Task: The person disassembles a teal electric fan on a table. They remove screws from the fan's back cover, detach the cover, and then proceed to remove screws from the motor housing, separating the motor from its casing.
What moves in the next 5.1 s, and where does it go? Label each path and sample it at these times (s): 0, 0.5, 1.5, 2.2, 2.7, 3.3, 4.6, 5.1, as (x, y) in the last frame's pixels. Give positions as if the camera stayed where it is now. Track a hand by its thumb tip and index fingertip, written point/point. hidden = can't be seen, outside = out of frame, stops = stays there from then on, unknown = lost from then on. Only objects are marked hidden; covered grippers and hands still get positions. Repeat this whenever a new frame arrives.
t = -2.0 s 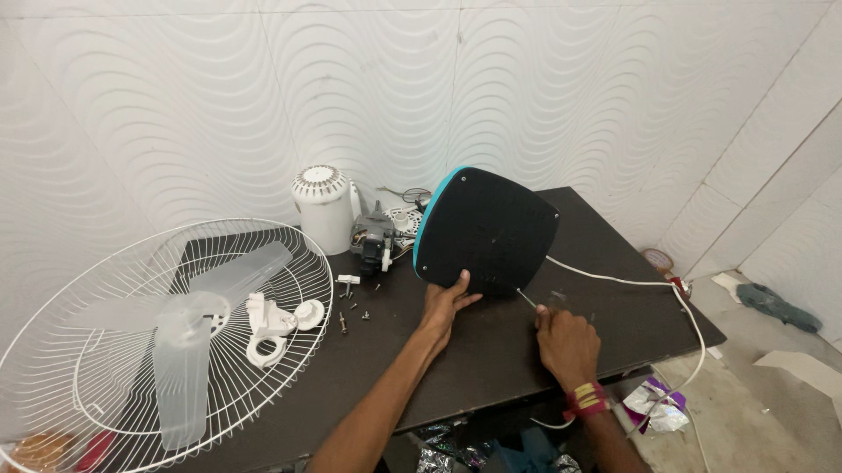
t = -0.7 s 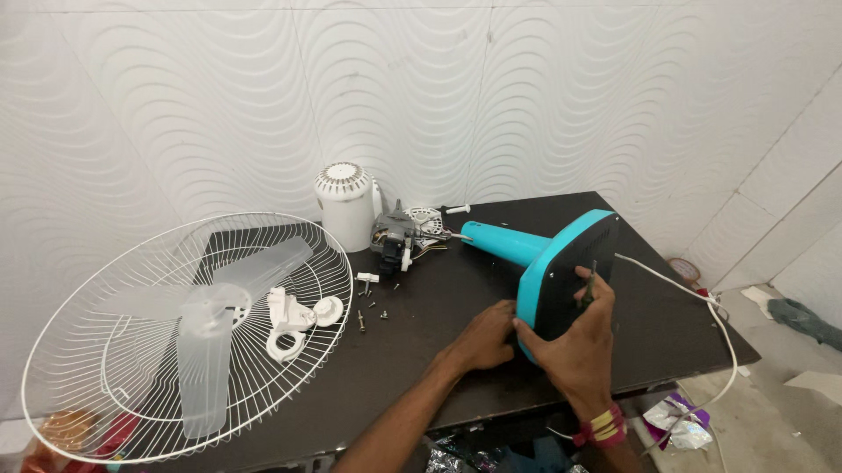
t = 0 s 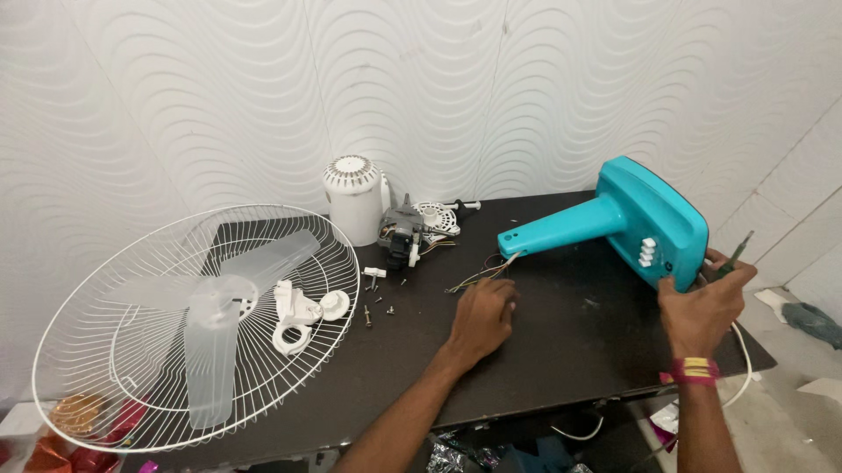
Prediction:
green-handled screwdriver: (732, 260) (591, 295) (587, 309) stops
gray fan motor: (403, 233) (403, 233) (403, 233) (401, 229) (438, 255) (447, 262) (451, 258) (454, 262)
black link with white pin: (463, 206) (463, 206) (463, 206) (463, 206) (463, 206) (463, 206) (489, 190) (519, 257)
left hand: (510, 305)/(515, 296) (486, 298)/(482, 273) (430, 255)/(410, 234) (417, 263)/(388, 216) (474, 288)/(427, 234) (420, 255)/(424, 235) (445, 262)/(427, 250) (447, 261)/(425, 247)
right hand: (666, 274)/(718, 266) (589, 299)/(599, 301) (529, 281)/(531, 266) (529, 288)/(530, 283) (531, 287)/(531, 284) (514, 264)/(514, 256) (501, 200)/(501, 191) (526, 268)/(530, 254)

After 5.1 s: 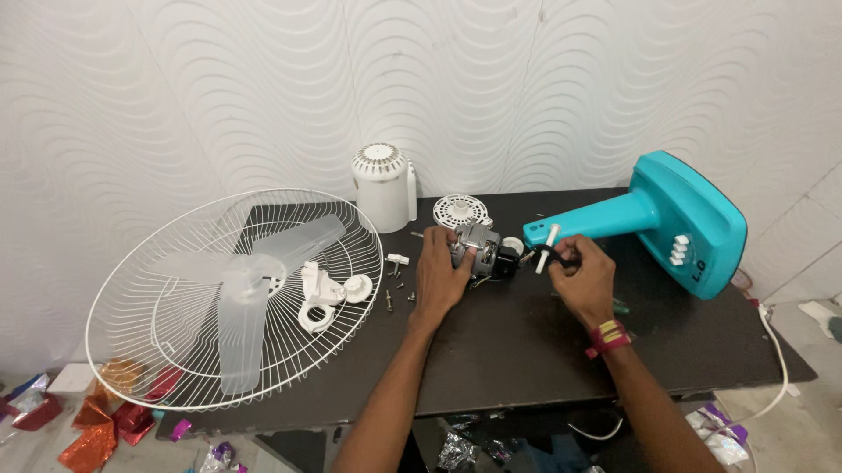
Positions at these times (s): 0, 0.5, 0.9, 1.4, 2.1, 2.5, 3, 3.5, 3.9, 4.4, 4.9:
black link with white pin: (549, 250) (549, 255) (548, 258) (554, 249) (538, 261) (551, 244) (550, 247) (544, 255) (549, 278) (542, 290) (527, 285)
left hand: (474, 251)/(453, 237) (488, 275)/(456, 219) (481, 264)/(449, 227) (484, 269)/(453, 235) (489, 267)/(461, 234) (488, 269)/(462, 234) (493, 267)/(461, 232) (488, 261)/(471, 230) stops
right hand: (554, 262)/(559, 248) (548, 264)/(562, 269) (553, 262)/(544, 238) (555, 254)/(555, 235) (542, 261)/(545, 258) (548, 261)/(542, 236) (552, 255)/(541, 238) (548, 256)/(546, 244) (548, 260)/(553, 259) (535, 272)/(533, 273) (530, 276)/(523, 277)

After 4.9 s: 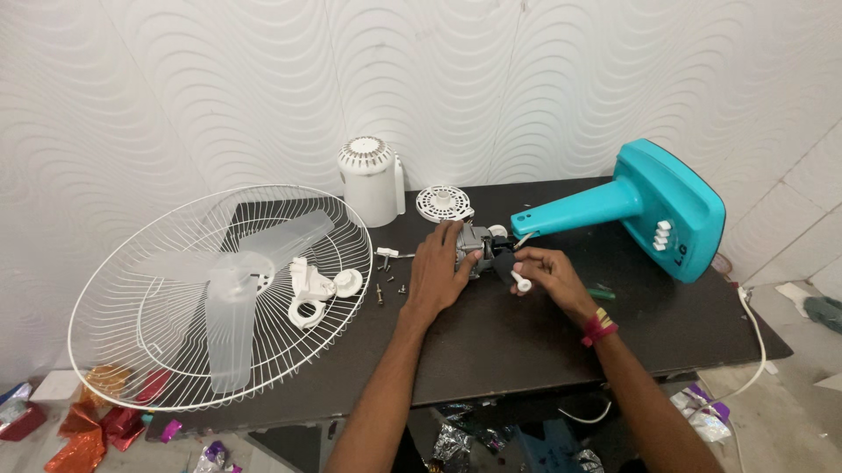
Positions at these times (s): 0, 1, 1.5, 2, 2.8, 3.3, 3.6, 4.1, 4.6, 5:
black link with white pin: (514, 273) (554, 241) (514, 251) (513, 257) (566, 241) (569, 239) (567, 240) (524, 257) (509, 266) (509, 266)
left hand: (478, 251)/(457, 222) (482, 256)/(456, 221) (465, 240)/(441, 219) stops
right hand: (516, 265)/(510, 266) (576, 227)/(549, 233) (521, 259)/(516, 248) (519, 259)/(513, 252) (578, 234)/(562, 232) (582, 233)/(564, 230) (582, 233)/(563, 232) (530, 249)/(524, 246) (512, 263)/(506, 260) (509, 263)/(503, 259)

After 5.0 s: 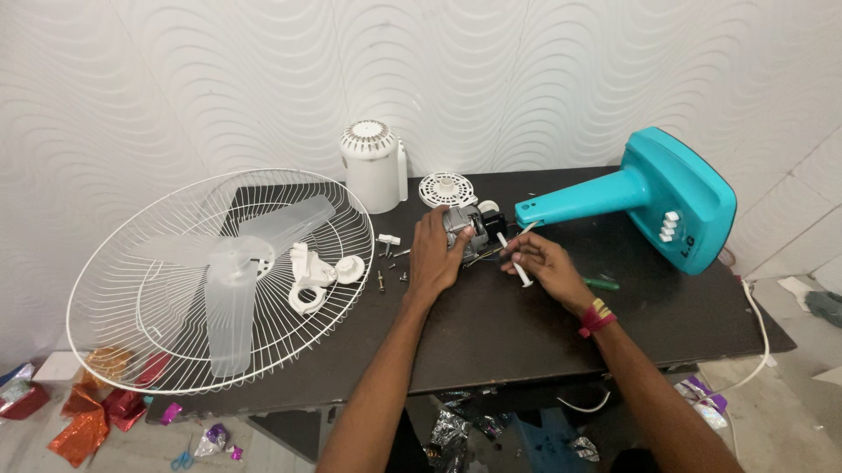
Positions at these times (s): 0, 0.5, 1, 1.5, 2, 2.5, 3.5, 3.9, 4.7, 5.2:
black link with white pin: (513, 258) (506, 255) (500, 260) (505, 247) (505, 238) (502, 239) (504, 246) (507, 244) (499, 251) (504, 259)
right hand: (513, 255)/(507, 250) (514, 252)/(506, 244) (510, 263)/(510, 245) (516, 245)/(514, 239) (514, 231)/(514, 227) (510, 235)/(512, 231) (513, 244)/(515, 241) (515, 243)/(517, 238) (518, 245)/(510, 234) (517, 270)/(501, 252)

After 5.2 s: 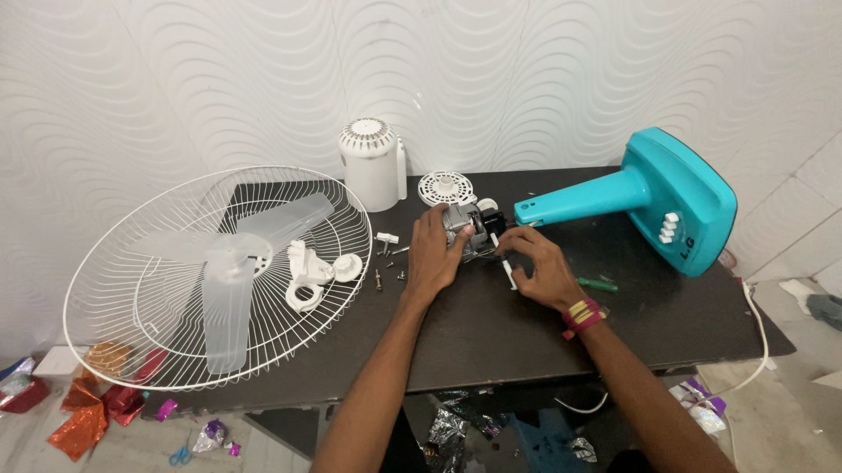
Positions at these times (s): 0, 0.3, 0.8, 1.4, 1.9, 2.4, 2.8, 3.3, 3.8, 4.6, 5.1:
black link with white pin: (504, 259) (502, 256) (503, 252) (507, 249) (506, 251) (507, 242) stops
right hand: (517, 269)/(501, 252) (508, 268)/(496, 247) (507, 247)/(496, 238) (508, 241)/(498, 236) (507, 242)/(499, 235) (506, 232)/(508, 223) (519, 232)/(522, 227) (487, 261)/(519, 233) (514, 241)/(533, 222) (519, 230)/(513, 211) (520, 228)/(513, 210)

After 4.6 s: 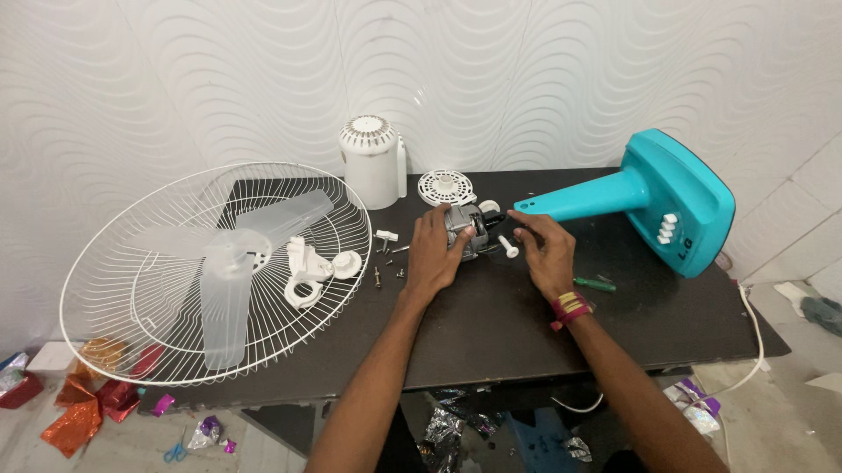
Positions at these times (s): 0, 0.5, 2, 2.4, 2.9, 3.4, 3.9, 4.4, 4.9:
black link with white pin: (507, 243) (508, 243) (508, 244) (511, 247) (546, 245) (535, 254) (531, 246) (535, 240) (520, 284)
right hand: (519, 230)/(513, 211) (519, 228)/(513, 209) (518, 249)/(513, 236) (526, 249)/(518, 243) (566, 231)/(555, 234) (548, 239)/(541, 239) (528, 258)/(534, 239) (539, 244)/(540, 234) (530, 276)/(520, 275)

